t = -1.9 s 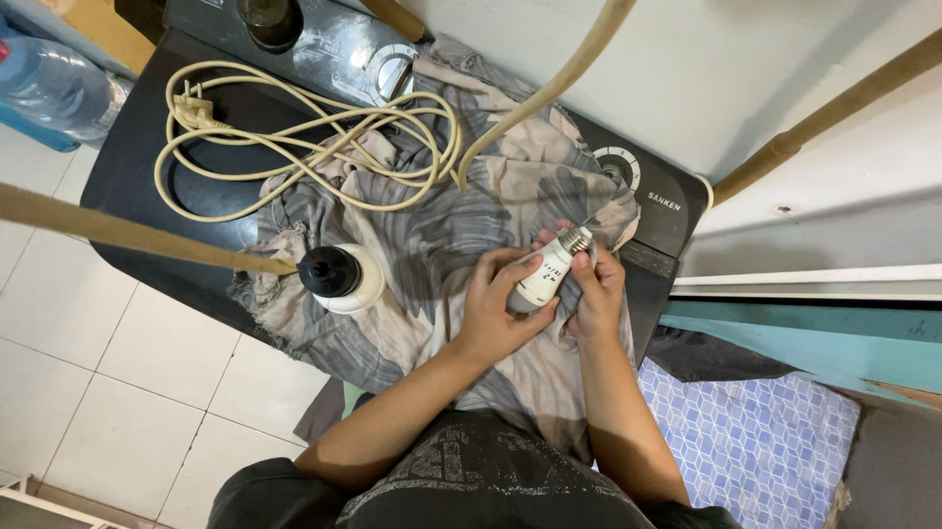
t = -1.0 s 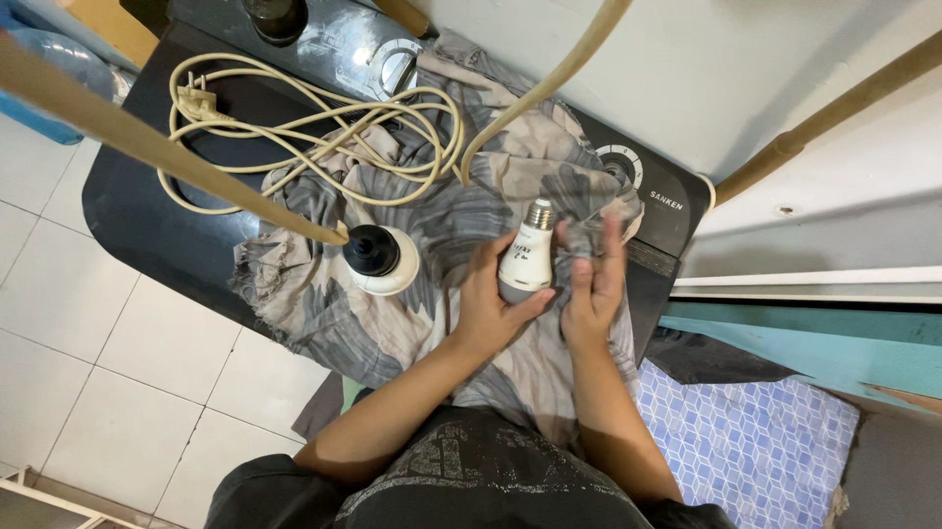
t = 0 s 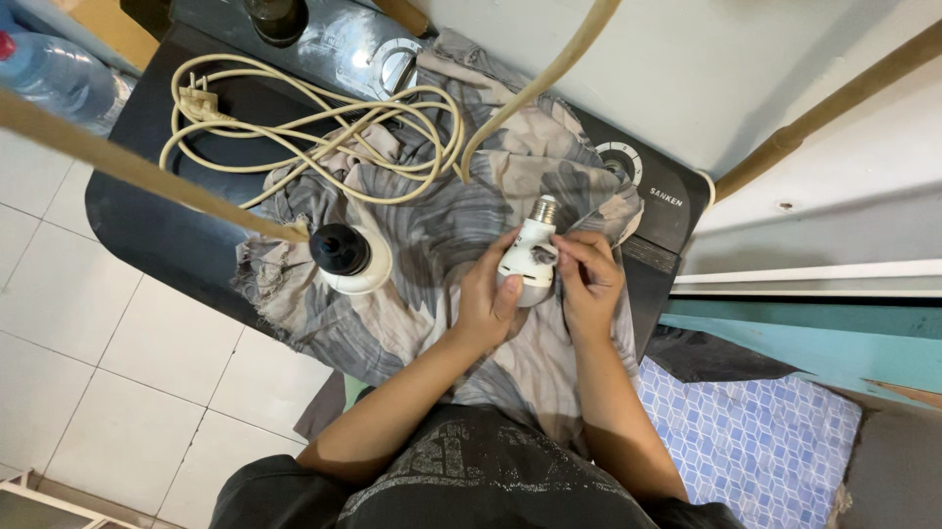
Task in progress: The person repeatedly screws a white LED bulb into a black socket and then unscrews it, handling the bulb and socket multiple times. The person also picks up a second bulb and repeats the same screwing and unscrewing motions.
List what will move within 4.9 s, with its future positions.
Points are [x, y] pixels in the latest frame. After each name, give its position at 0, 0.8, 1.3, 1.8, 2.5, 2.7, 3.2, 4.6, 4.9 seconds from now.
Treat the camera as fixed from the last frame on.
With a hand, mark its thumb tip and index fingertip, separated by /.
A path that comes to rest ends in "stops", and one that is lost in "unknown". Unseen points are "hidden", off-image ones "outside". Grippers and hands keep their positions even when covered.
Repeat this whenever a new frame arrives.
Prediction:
round white LED bulb with markings: [531, 253] [550, 256] [520, 253] [512, 250] [514, 254] [498, 249] [514, 254] stops
left hand: [514, 277]/[518, 232] [541, 285]/[496, 207] [538, 285]/[512, 231] [534, 281]/[509, 234] [536, 284]/[509, 237] [525, 272]/[496, 230] [531, 277]/[511, 232] [529, 277]/[510, 237] [522, 271]/[501, 237]
right hand: [557, 254]/[555, 243] [594, 246]/[593, 241] [598, 246]/[596, 235] [542, 263]/[548, 259] [548, 256]/[551, 252] [536, 268]/[541, 261] [552, 255]/[554, 249] [540, 263]/[544, 260] [531, 278]/[536, 267]

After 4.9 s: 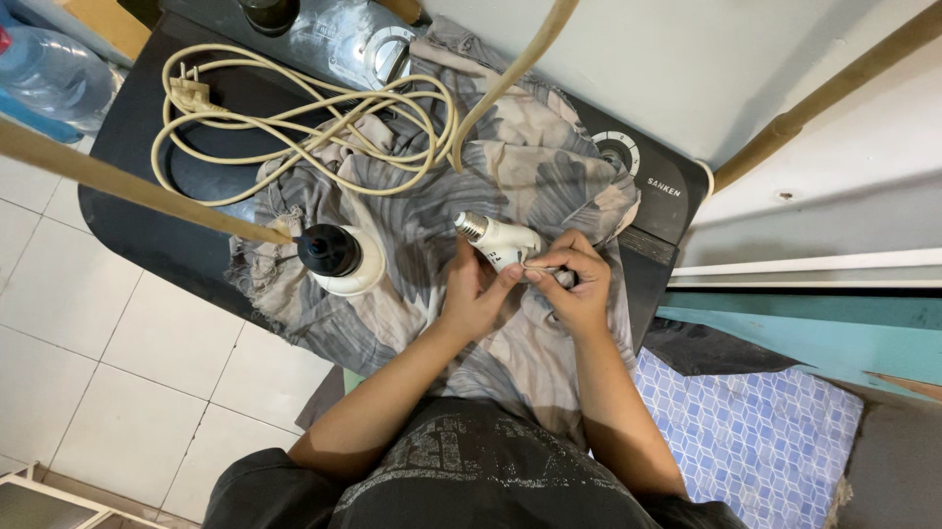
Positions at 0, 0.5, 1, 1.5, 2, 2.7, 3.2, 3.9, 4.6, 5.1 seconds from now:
round white LED bulb with markings: [505, 244] [508, 247] [509, 247] [509, 239] [513, 245] [511, 244] [527, 234] [515, 237] stops
left hand: [519, 264]/[498, 231] [525, 272]/[505, 233] [528, 278]/[513, 230] [526, 271]/[495, 218] [533, 277]/[496, 226] [532, 274]/[495, 226] [527, 272]/[503, 215] [528, 275]/[488, 211] [540, 283]/[506, 221] [533, 278]/[500, 218]
right hand: [528, 272]/[533, 261] [538, 257]/[543, 253] [543, 251]/[548, 247] [538, 257]/[545, 254] [545, 251]/[549, 249] [536, 258]/[542, 253] [564, 238]/[564, 236] [539, 261]/[547, 258] [542, 262]/[548, 256] [552, 244]/[556, 241]

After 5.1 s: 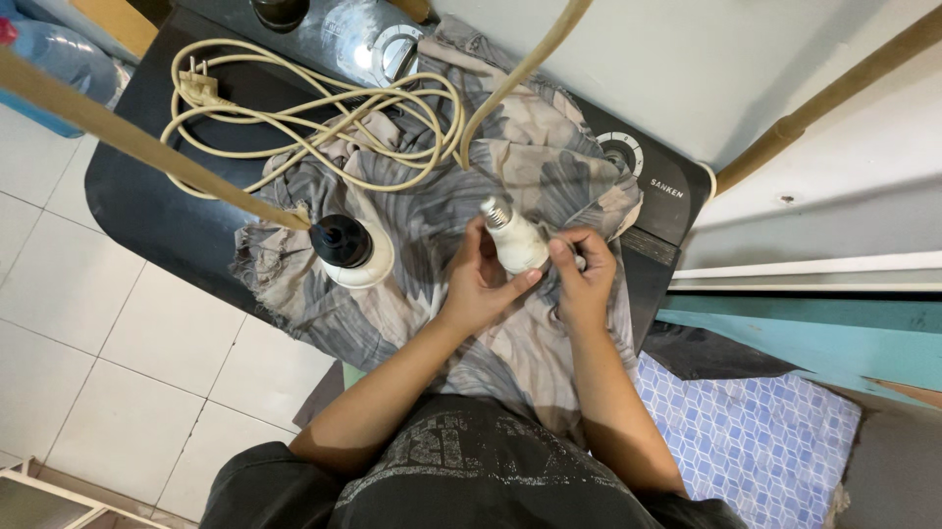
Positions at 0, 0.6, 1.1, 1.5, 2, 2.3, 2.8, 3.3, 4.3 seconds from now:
round white LED bulb with markings: [517, 240] [526, 243] [511, 244] [524, 260] [526, 256] [523, 252] [542, 267] [522, 232] [487, 261]
grey and beige patterned cloth: [445, 240] [446, 236] [439, 234] [439, 237] [443, 234] [447, 233] [450, 243] [488, 298] [354, 283]
left hand: [535, 278]/[503, 218] [532, 276]/[492, 216] [528, 275]/[490, 229] [538, 294]/[509, 238] [537, 285]/[507, 239] [534, 279]/[508, 237] [542, 296]/[514, 242] [530, 256]/[492, 208] [475, 296]/[438, 240]
right hand: [555, 243]/[558, 241] [612, 240]/[612, 241] [543, 262]/[535, 249] [585, 252]/[554, 249] [557, 260]/[558, 235] [547, 266]/[548, 246] [594, 237]/[561, 237] [633, 234]/[637, 229] [529, 291]/[526, 251]

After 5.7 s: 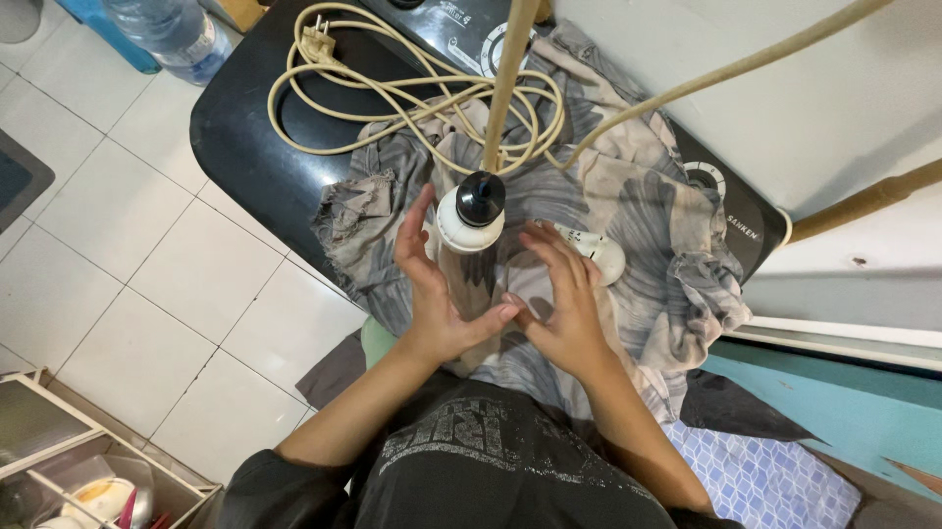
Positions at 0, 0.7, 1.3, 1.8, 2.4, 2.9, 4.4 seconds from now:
cylindrical white LED bulb: [468, 226] [534, 289] [553, 327] [569, 318] [559, 311] stops
black bulb socket on a cord: [480, 198] [528, 240] [524, 251] [519, 268] [498, 260] [486, 262] [483, 270]
left hand: [515, 307]/[414, 209] [552, 290]/[533, 170] [568, 266]/[552, 277] [574, 266]/[561, 281] [537, 256]/[539, 269] [518, 258]/[520, 270] [516, 264]/[517, 278]
right hand: [508, 300]/[527, 239] [523, 331]/[542, 239] [575, 333]/[554, 276] [537, 338]/[575, 280] [596, 320]/[565, 266] [625, 326]/[579, 251] [628, 328]/[564, 263]

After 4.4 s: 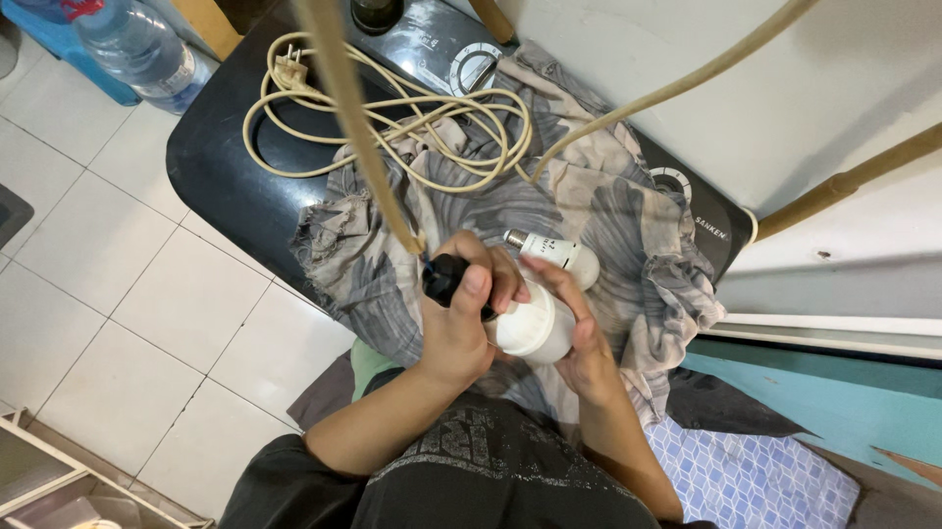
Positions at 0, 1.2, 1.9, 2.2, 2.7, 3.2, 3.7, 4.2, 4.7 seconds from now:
round white LED bulb with markings: [558, 256] [558, 256] [558, 256] [558, 256] [558, 256] [559, 261] [584, 328] [556, 345] [549, 356]
cylindrical white LED bulb: [531, 322] [534, 309] [547, 312] [631, 229] [628, 233] stops
black bulb socket on a cord: [449, 281] [444, 277] [444, 275] [448, 275] [457, 278] [457, 278] [458, 278] [472, 282] [474, 293]
left hand: [479, 273]/[484, 287] [474, 267]/[481, 279] [471, 267]/[479, 274] [488, 278]/[477, 268] [489, 287]/[485, 274] [479, 282]/[483, 267] [448, 286]/[487, 262] [462, 293]/[497, 271] [476, 303]/[505, 285]
right hand: [595, 330]/[535, 270] [515, 350]/[560, 300] [557, 350]/[574, 282] [619, 262]/[658, 221] [614, 261]/[645, 223] [551, 300]/[555, 254] [572, 363]/[596, 307] [540, 379]/[564, 322] [583, 367]/[563, 312]

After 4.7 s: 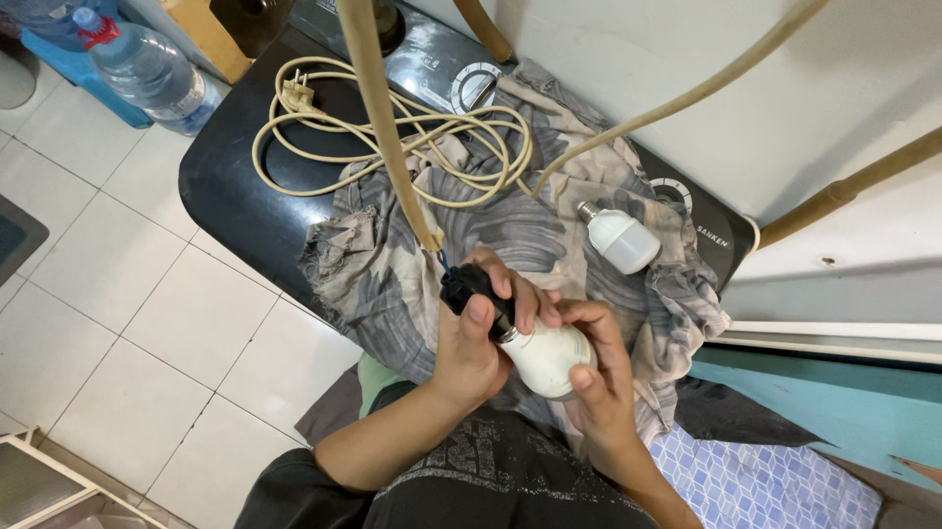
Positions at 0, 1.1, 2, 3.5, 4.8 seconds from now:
left hand: [475, 308]/[505, 290] [491, 328]/[505, 307] [480, 310]/[495, 295] [492, 304]/[505, 293] [505, 311]/[516, 298]
right hand: [584, 368]/[564, 316] [615, 365]/[553, 317] [598, 394]/[563, 305] [610, 355]/[548, 310] [605, 360]/[555, 310]

